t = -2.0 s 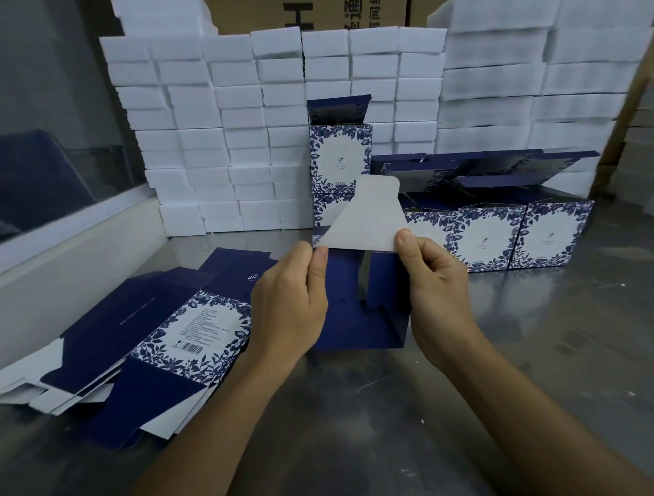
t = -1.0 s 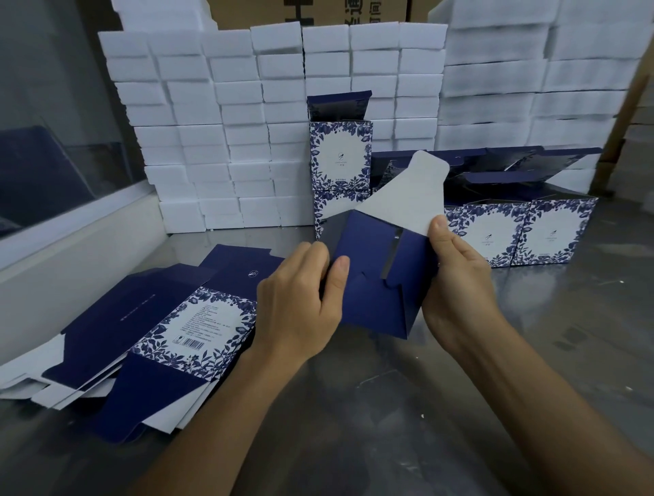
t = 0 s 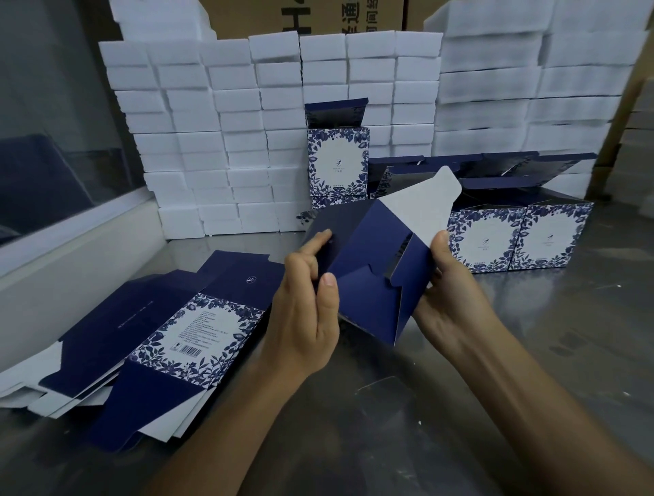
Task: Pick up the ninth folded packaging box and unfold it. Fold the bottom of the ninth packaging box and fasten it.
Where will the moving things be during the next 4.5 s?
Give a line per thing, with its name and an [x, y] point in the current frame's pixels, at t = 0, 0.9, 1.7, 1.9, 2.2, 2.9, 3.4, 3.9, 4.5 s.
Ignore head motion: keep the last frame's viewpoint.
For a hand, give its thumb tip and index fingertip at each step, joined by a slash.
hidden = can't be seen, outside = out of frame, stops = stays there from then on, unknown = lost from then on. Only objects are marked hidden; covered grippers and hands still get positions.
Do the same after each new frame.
navy floral packaging box: [372, 264] [349, 278] [348, 285] [347, 284] [345, 285] [346, 286] [342, 268] [343, 275] [332, 269]
left hand: [331, 272]/[325, 278] [311, 234]/[306, 208] [322, 253]/[335, 247] [323, 250]/[337, 242] [322, 249]/[335, 248] [317, 242]/[315, 238] [325, 273]/[285, 210] [324, 271]/[288, 213] [335, 265]/[329, 216]
right hand: [436, 230]/[406, 231] [371, 255]/[376, 226] [346, 256]/[351, 248] [359, 251]/[356, 245] [357, 251]/[356, 249] [386, 239]/[385, 239] [360, 271]/[392, 212] [355, 274]/[391, 222] [354, 265]/[370, 253]

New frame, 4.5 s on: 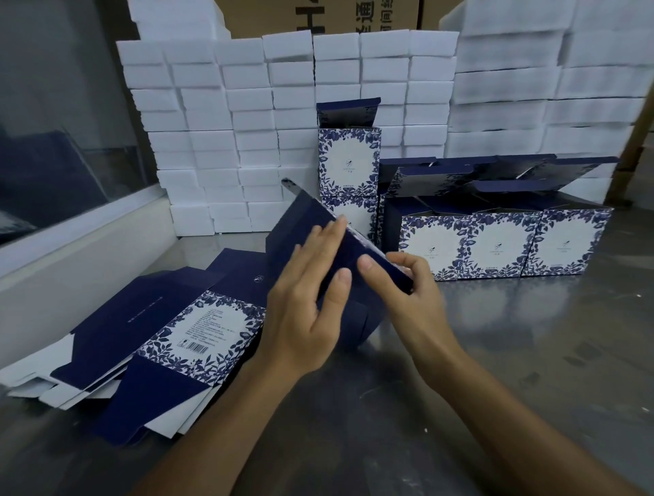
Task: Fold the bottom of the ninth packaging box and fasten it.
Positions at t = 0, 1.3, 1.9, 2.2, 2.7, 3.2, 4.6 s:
navy floral packaging box: [339, 271] [335, 258] [347, 246] [350, 247] [357, 248] [365, 253] [349, 281]
left hand: [342, 267]/[338, 217] [366, 285]/[268, 210] [353, 303]/[287, 215] [354, 305]/[291, 216] [363, 304]/[297, 215] [365, 316]/[302, 221] [330, 270]/[305, 248]
right hand: [362, 268]/[378, 256] [364, 269]/[379, 252] [369, 268]/[368, 299] [372, 279]/[380, 310] [389, 272]/[404, 303] [413, 260]/[426, 293] [399, 249]/[375, 264]

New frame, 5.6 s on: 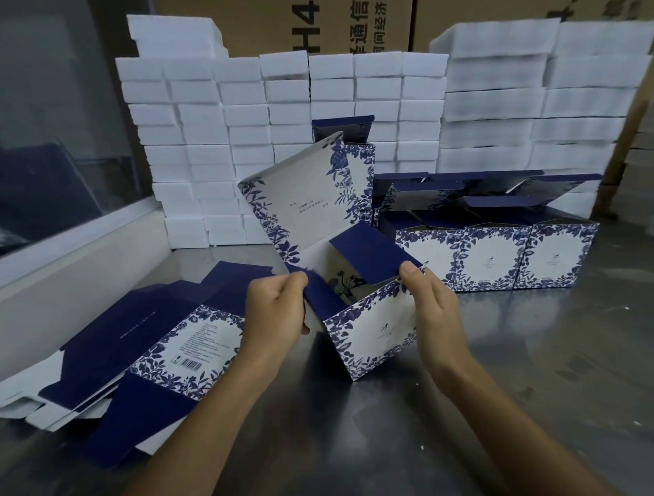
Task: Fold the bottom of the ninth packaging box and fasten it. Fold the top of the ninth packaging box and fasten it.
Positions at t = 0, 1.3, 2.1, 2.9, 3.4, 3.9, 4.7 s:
navy floral packaging box: [354, 291] [350, 319] [338, 285] [362, 270] [352, 255] [330, 256] [342, 259]
left hand: [298, 276]/[288, 308] [289, 266]/[313, 279] [283, 243]/[322, 256] [334, 266]/[350, 270] [339, 272]/[343, 265] [352, 287]/[314, 301] [358, 293]/[328, 288]
right hand: [407, 267]/[384, 282] [414, 255]/[368, 285] [406, 252]/[389, 269] [408, 271]/[387, 266] [361, 271]/[392, 256] [360, 284]/[352, 324] [384, 274]/[382, 332]

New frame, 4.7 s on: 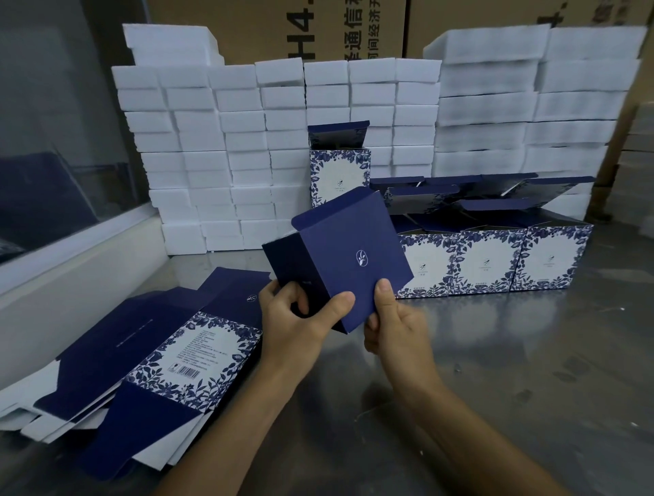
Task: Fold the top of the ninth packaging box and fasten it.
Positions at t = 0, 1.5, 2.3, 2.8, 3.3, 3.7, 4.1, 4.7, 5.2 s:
navy floral packaging box: [339, 264] [354, 278] [340, 274] [318, 278] [317, 298] [326, 311] [329, 321] [325, 327] [323, 327]
left hand: [355, 298]/[326, 294] [304, 270]/[300, 277] [332, 269]/[307, 245] [304, 275]/[273, 247] [301, 293]/[297, 248] [318, 303]/[327, 258] [337, 307]/[339, 266] [335, 299]/[332, 272] [320, 292]/[322, 265]
right hand: [381, 279]/[379, 337] [391, 283]/[417, 237] [344, 307]/[356, 304] [335, 308]/[338, 301] [339, 315]/[364, 260] [353, 277]/[347, 247] [342, 291]/[340, 277] [345, 277]/[346, 273] [357, 272]/[354, 268]

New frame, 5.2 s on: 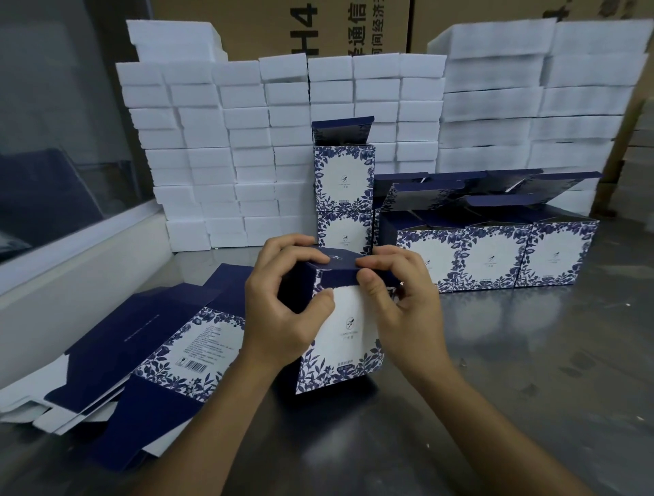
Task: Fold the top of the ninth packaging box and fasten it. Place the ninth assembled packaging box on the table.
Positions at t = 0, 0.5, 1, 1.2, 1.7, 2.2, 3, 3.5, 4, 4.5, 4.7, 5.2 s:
navy floral packaging box: [330, 321] [331, 319] [328, 307] [333, 301] [401, 188] [430, 118] [402, 166] stops
navy floral packaging box: [177, 351] [177, 351] [177, 351] [177, 351] [177, 351] [177, 351] [177, 351] [177, 351] [177, 351] [183, 343] [187, 338] [219, 317]
left hand: [327, 286]/[328, 260] [316, 286]/[319, 261] [309, 276]/[300, 246] [314, 273]/[305, 238] [384, 163]/[353, 123] [417, 79]/[393, 69] [388, 191]/[395, 149] [395, 182]/[393, 179] [324, 276]/[311, 265] [284, 316]/[240, 304] [271, 297]/[250, 302] [292, 251]/[292, 245]
right hand: [363, 267]/[360, 262] [382, 265]/[376, 260] [351, 291]/[351, 274] [355, 295]/[361, 265] [421, 207]/[443, 170] [452, 120]/[468, 94] [422, 178]/[423, 175] [419, 178]/[422, 175] [399, 217]/[396, 222] [397, 297]/[391, 301] [390, 298]/[385, 303] [302, 330]/[301, 305]

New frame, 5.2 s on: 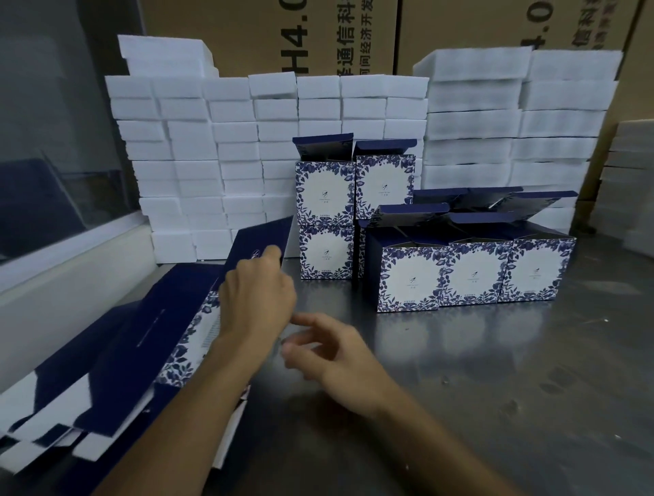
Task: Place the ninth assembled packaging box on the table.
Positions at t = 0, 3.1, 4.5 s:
navy floral packaging box: [184, 337] [292, 259] [325, 279]
left hand: [274, 265]/[275, 259] [256, 262]/[262, 255] [279, 272]/[274, 235]
right hand: [282, 347]/[282, 320] [378, 278]/[353, 288] [360, 295]/[373, 277]

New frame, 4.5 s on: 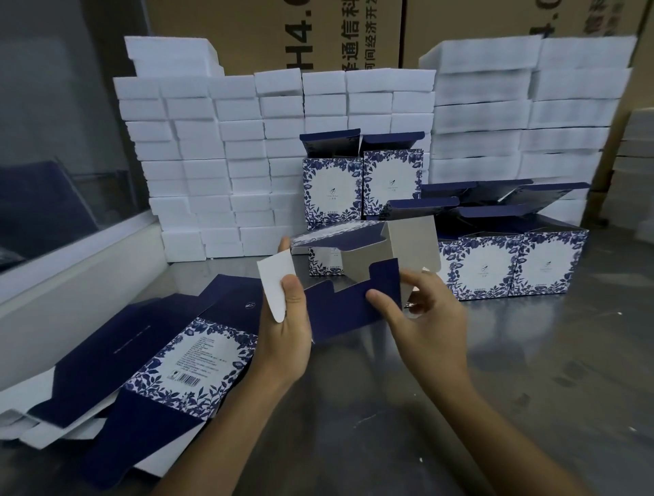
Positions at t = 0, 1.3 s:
left hand: [291, 269]/[285, 233] [324, 316]/[286, 259]
right hand: [371, 291]/[384, 272] [347, 305]/[360, 346]

